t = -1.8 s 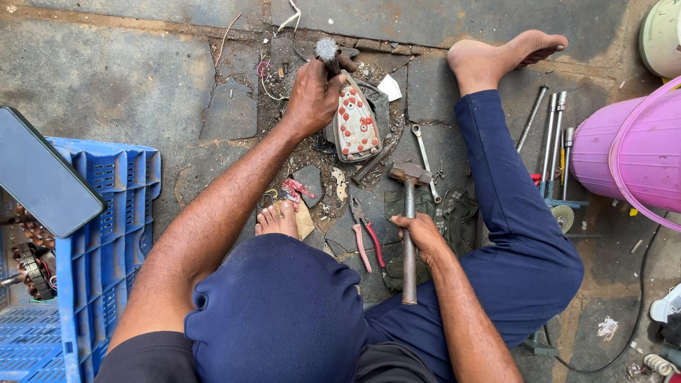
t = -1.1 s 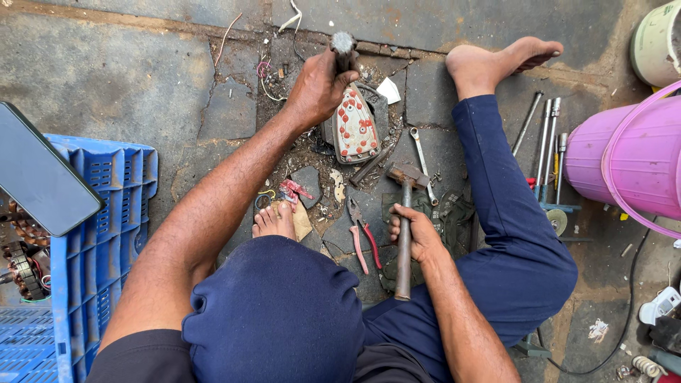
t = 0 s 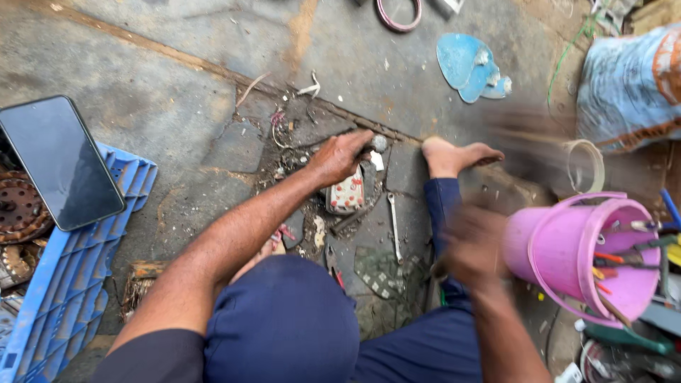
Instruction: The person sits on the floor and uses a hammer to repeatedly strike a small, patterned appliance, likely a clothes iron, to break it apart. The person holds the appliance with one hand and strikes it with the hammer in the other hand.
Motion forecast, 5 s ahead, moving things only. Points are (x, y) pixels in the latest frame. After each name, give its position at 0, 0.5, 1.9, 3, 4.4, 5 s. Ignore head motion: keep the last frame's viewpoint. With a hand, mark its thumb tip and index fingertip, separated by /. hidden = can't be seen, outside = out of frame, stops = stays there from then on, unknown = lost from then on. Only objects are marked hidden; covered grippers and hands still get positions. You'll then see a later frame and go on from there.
sledge hammer: (511, 181) (443, 238) (419, 249) (627, 323) (408, 264) (402, 258)
steel chisel: (373, 146) (359, 130) (345, 153) (362, 163) (343, 131) (343, 149)
left hand: (365, 158)/(371, 137) (367, 146)/(359, 144) (343, 162)/(348, 134) (348, 161)/(360, 156) (352, 148)/(348, 141) (350, 161)/(349, 149)
right hand: (442, 202)/(440, 203) (447, 246)/(425, 257) (423, 257)/(406, 268) (602, 309)/(551, 297) (410, 270)/(394, 282) (405, 264)/(391, 277)

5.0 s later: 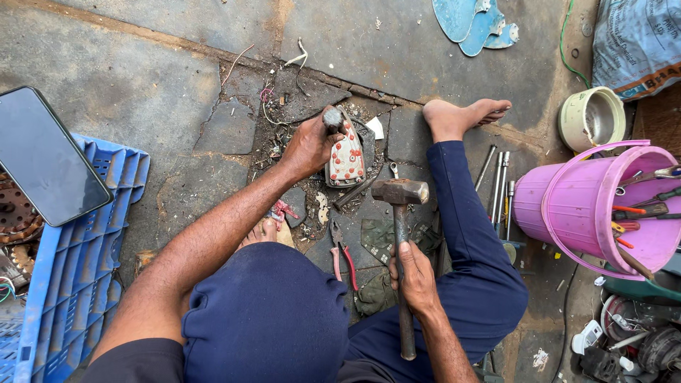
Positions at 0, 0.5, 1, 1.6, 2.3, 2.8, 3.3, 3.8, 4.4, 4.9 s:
sledge hammer: (402, 236) (594, 298) (601, 241) (414, 223) (409, 229) (433, 222) (394, 187) (457, 228) (397, 236) (392, 221)
steel chisel: (333, 122) (353, 137) (352, 137) (330, 112) (323, 134) (338, 141) (350, 140) (375, 182) stops
iron soleplate with red dots: (346, 156) (346, 156) (346, 156) (346, 156) (346, 156) (346, 156) (346, 156) (346, 156) (341, 213) (347, 194)
left hand: (342, 136)/(339, 122) (339, 135)/(347, 129) (335, 142)/(347, 122) (343, 129)/(342, 121) (340, 142)/(333, 130) (335, 153)/(342, 118) (338, 153)/(341, 145) (319, 191)/(322, 180) (322, 216)/(336, 200) (323, 192)/(331, 187)
right hand: (406, 242)/(392, 256) (505, 275)/(484, 248) (569, 277)/(527, 263) (422, 235)/(401, 248) (415, 238)/(396, 253) (440, 248)/(419, 255) (403, 228)/(413, 235) (464, 236)/(443, 247) (384, 235)/(388, 243) (383, 234)/(394, 238)

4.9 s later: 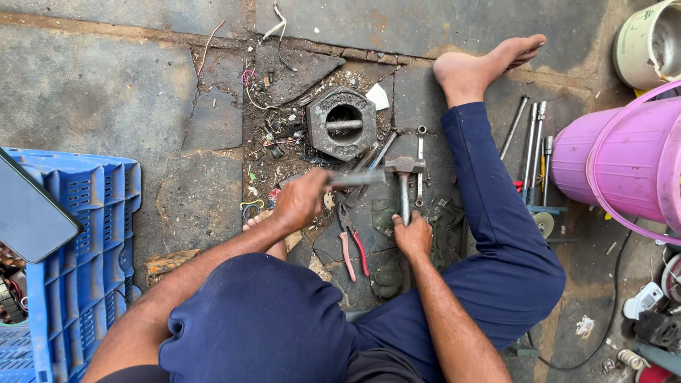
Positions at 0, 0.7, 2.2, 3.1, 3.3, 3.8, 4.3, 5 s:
steel chisel: (381, 155) (376, 159) (277, 99) (300, 72) (302, 74) (304, 77) (312, 77) (311, 88)
iron soleplate with red dots: (349, 180) (329, 126) stops
left hand: (321, 182)/(330, 175) (312, 140)/(296, 128) (304, 125)/(297, 116) (323, 92)/(308, 74) (325, 94)/(310, 73) (328, 97)/(311, 72) (320, 95)/(302, 59) (317, 106)/(303, 68)
right hand: (395, 216)/(408, 219) (357, 184)/(370, 186) (388, 230)/(405, 218) stops

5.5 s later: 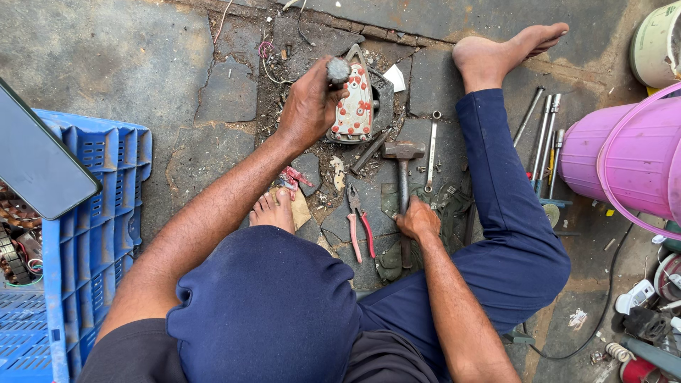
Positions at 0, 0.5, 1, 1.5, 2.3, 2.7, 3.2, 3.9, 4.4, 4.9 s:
sledge hammer: (403, 186) (392, 178) (464, 168) (412, 142) (357, 210) (362, 181) (368, 196) (658, 163) (435, 161) (431, 206)
steel chisel: (337, 76) (349, 82) (363, 85) (363, 72) (315, 73) (311, 75) (338, 56) (364, 65) (355, 59) (339, 59)
left hand: (338, 89)/(339, 56) (345, 97)/(354, 65) (349, 103)/(361, 69) (344, 96)/(365, 66) (330, 90)/(320, 76) (328, 89)/(321, 79) (349, 71)/(346, 40) (353, 82)/(364, 48) (356, 80)/(364, 52) (352, 74)/(349, 45)
right hand: (397, 218)/(411, 204) (386, 169)/(386, 175) (458, 206)/(448, 196) (425, 182)/(420, 174) (362, 198)/(351, 215) (368, 168)/(354, 185) (373, 184)/(359, 202) (565, 246)/(525, 200) (439, 183)/(421, 198) (437, 208)/(419, 222)

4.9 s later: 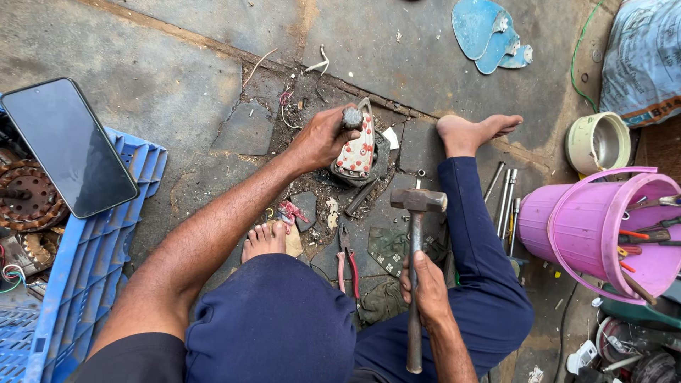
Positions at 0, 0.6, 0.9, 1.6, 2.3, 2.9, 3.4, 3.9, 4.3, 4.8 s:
sledge hammer: (415, 250) (404, 246) (403, 245) (399, 244) (401, 246) (620, 292) (452, 223) (453, 237) (445, 241) (637, 333)
steel chisel: (351, 121) (346, 125) (347, 124) (344, 128) (348, 130) (369, 142) (357, 122) (347, 130) (348, 129) (359, 141)
left hand: (360, 133)/(360, 112) (355, 136)/(354, 114) (355, 137)/(353, 116) (354, 138)/(353, 118) (351, 141)/(359, 112) (352, 146)/(368, 122) (356, 135)/(357, 114) (347, 144)/(353, 115) (345, 143)/(350, 114) (350, 157)/(357, 124)
right hand: (420, 251)/(404, 265) (408, 248)/(391, 262) (407, 247)/(391, 263) (403, 248)/(389, 265) (404, 247)/(390, 264) (594, 272)/(548, 241) (455, 236)/(436, 245) (457, 258)/(434, 264) (448, 261)/(427, 269) (551, 310)/(525, 276)

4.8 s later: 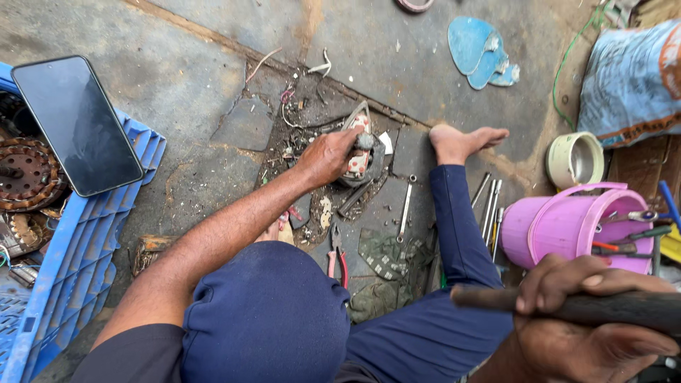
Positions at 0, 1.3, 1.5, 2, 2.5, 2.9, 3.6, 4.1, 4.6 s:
sledge hammer: (617, 309) (415, 246) (412, 242) (573, 299) (413, 223) (410, 257) (397, 254) (579, 275) (400, 218)
steel chisel: (362, 143) (346, 138) (346, 139) (363, 148) (346, 130) (340, 135) (344, 144) (354, 146) (330, 130)
left hand: (352, 158)/(360, 126) (350, 148)/(351, 121) (347, 150)/(352, 125) (354, 159)/(361, 137) (346, 150)/(349, 135) (347, 147)/(342, 130) (340, 154)/(349, 125) (342, 159)/(353, 133) (338, 152)/(332, 135)
right hand: (543, 291)/(519, 263) (418, 251)/(401, 266) (418, 249)/(401, 263) (495, 228)/(483, 224) (415, 242)/(398, 254) (416, 263)/(397, 275) (404, 259)/(386, 272) (538, 276)/(512, 256) (402, 232)/(388, 245)

